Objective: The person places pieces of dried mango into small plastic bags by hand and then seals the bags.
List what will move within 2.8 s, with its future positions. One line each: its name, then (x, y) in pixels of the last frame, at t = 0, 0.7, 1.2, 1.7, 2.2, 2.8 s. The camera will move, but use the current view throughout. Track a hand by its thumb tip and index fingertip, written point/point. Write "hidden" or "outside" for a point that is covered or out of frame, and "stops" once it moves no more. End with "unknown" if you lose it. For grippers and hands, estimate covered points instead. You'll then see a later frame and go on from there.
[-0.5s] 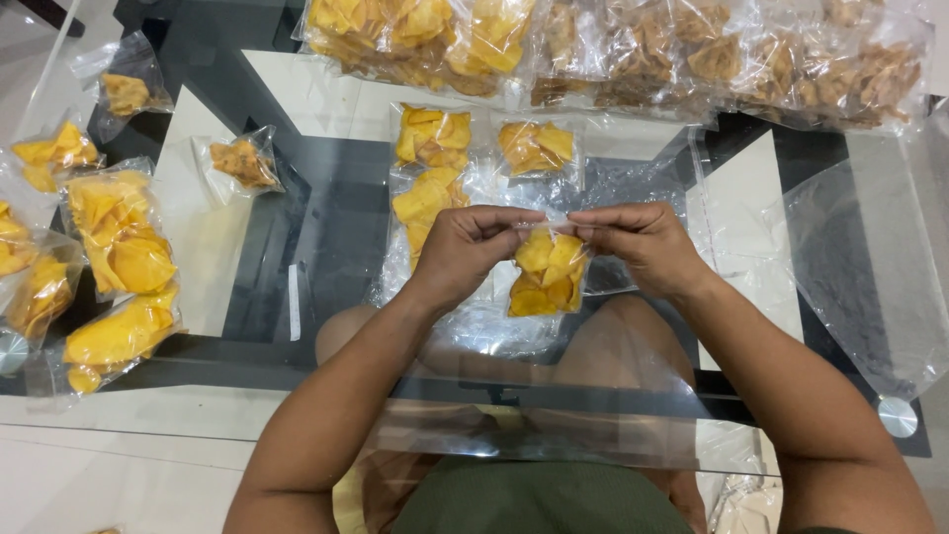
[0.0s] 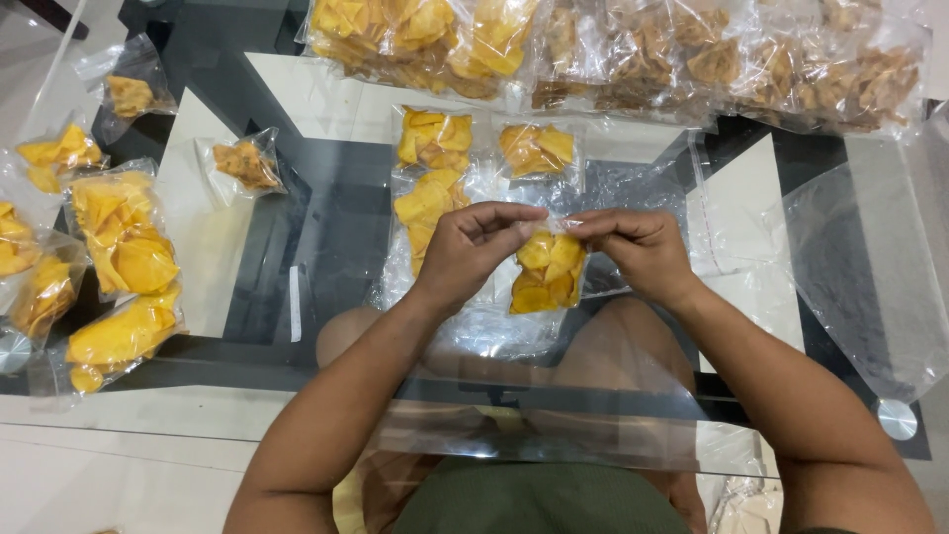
small plastic bag of dried mango: (547, 268) (484, 200) (507, 211) (524, 204) (763, 100) (740, 147)
left hand: (530, 229)/(542, 209) (506, 198)/(508, 176) (554, 239)/(562, 231) (578, 271)/(564, 243) (425, 155)/(409, 126) (417, 154)/(404, 131)
right hand: (583, 236)/(572, 226) (592, 218)/(584, 197) (572, 220)/(555, 237) (571, 220)/(572, 231) (816, 112)/(815, 115) (783, 161)/(783, 172)

